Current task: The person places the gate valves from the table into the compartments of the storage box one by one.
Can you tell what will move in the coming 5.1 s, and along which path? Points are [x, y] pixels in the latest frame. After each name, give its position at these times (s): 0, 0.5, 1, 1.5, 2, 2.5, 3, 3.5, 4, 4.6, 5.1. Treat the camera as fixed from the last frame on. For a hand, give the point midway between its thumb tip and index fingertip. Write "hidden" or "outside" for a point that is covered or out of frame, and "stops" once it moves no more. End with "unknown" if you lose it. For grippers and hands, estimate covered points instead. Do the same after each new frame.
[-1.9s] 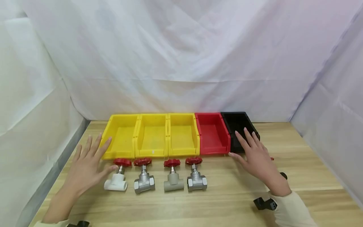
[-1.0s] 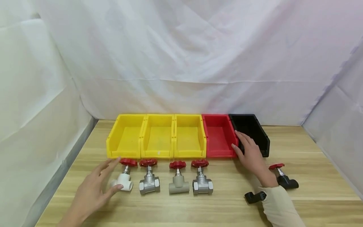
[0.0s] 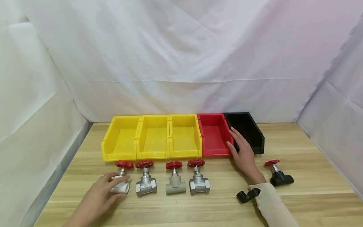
white plastic gate valve with red handwheel: [121, 178] [121, 178] [121, 178] [121, 178] [121, 178] [118, 174] [117, 164] [117, 153] [118, 144] [123, 137] [126, 137]
left hand: [125, 188] [126, 190] [126, 190] [126, 190] [125, 190] [123, 185] [122, 176] [121, 163] [121, 152] [127, 144] [129, 144]

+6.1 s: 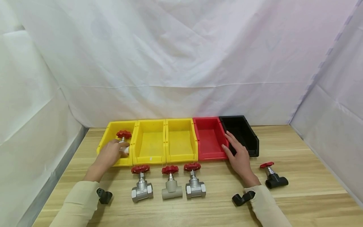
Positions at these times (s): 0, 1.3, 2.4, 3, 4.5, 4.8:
left hand: [127, 150] [127, 151] [127, 164] [135, 180] [150, 193] [150, 194]

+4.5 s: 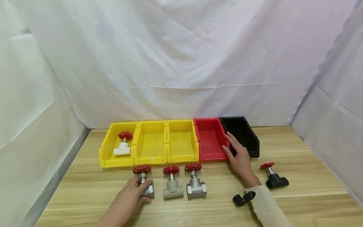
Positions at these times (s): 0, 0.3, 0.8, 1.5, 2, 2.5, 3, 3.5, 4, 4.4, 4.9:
steel gate valve with red handwheel: [143, 182] [143, 182] [144, 182] [144, 182] [145, 182] [147, 180] [148, 168] [147, 156] [149, 146] [152, 143] [154, 142]
left hand: [151, 193] [151, 194] [151, 193] [150, 194] [151, 194] [153, 190] [154, 178] [151, 165] [155, 154] [157, 150] [160, 148]

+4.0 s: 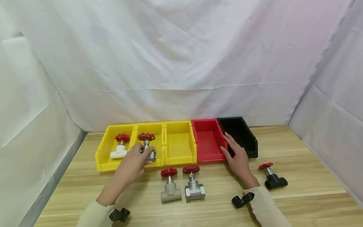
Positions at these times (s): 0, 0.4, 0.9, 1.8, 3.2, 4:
steel gate valve with red handwheel: [146, 148] [149, 145] [152, 144] stops
left hand: [152, 156] [155, 152] [158, 150] stops

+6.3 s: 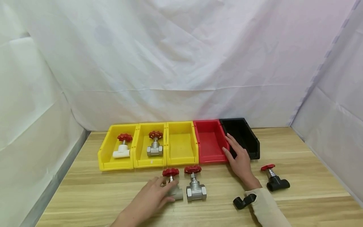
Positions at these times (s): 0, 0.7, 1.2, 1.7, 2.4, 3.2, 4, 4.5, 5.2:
gray plastic gate valve with red handwheel: [172, 185] [172, 185] [172, 185] [173, 184] [173, 185] [174, 174] [180, 151] [181, 143] [182, 143]
left hand: [176, 191] [180, 197] [181, 198] [181, 198] [180, 197] [182, 185] [186, 161] [188, 150] [188, 152]

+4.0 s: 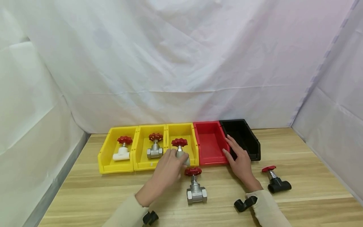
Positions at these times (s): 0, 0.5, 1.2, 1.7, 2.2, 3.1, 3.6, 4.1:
gray plastic gate valve with red handwheel: [180, 153] [181, 145] [182, 145] stops
left hand: [186, 163] [188, 152] [189, 153] [187, 154] [188, 153] [182, 147] [151, 148] [137, 154]

